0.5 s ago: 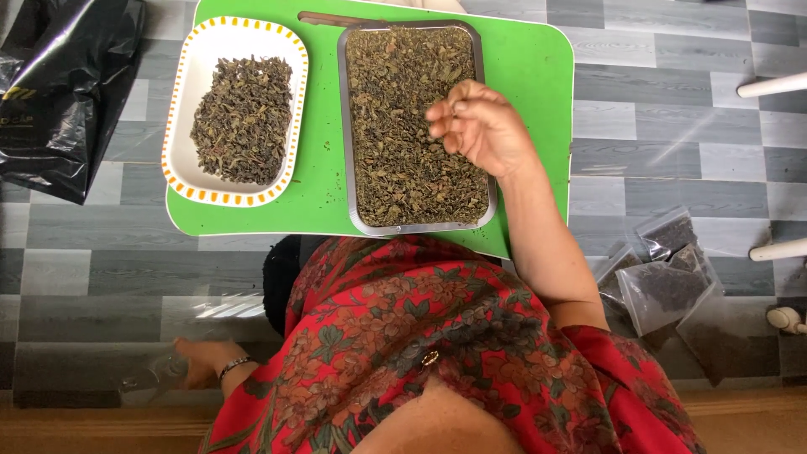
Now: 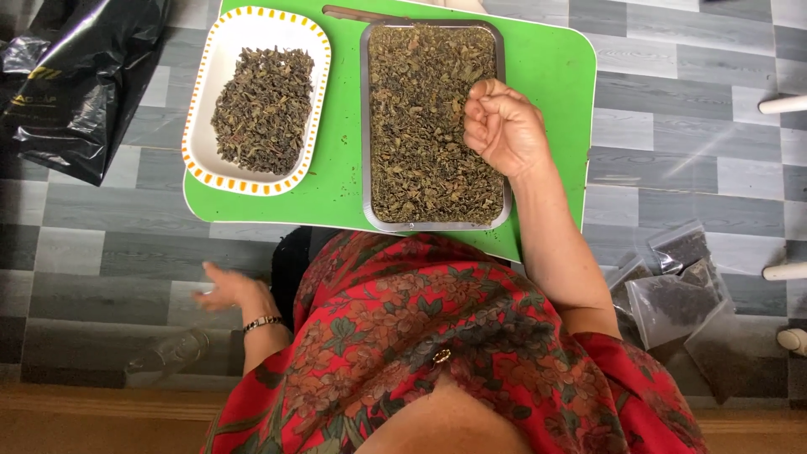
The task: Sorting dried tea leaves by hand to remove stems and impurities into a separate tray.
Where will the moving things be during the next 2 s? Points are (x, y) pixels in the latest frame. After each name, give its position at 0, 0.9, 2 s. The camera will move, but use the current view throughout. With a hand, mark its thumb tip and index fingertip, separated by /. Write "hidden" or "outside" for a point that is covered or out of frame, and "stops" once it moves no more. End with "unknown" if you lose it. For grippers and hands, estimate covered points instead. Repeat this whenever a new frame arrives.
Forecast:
left hand: (204, 266)/(191, 295) (312, 173)/(310, 139) (342, 158)/(338, 148)
right hand: (480, 108)/(477, 96) (488, 92)/(479, 98) (492, 81)/(478, 88)

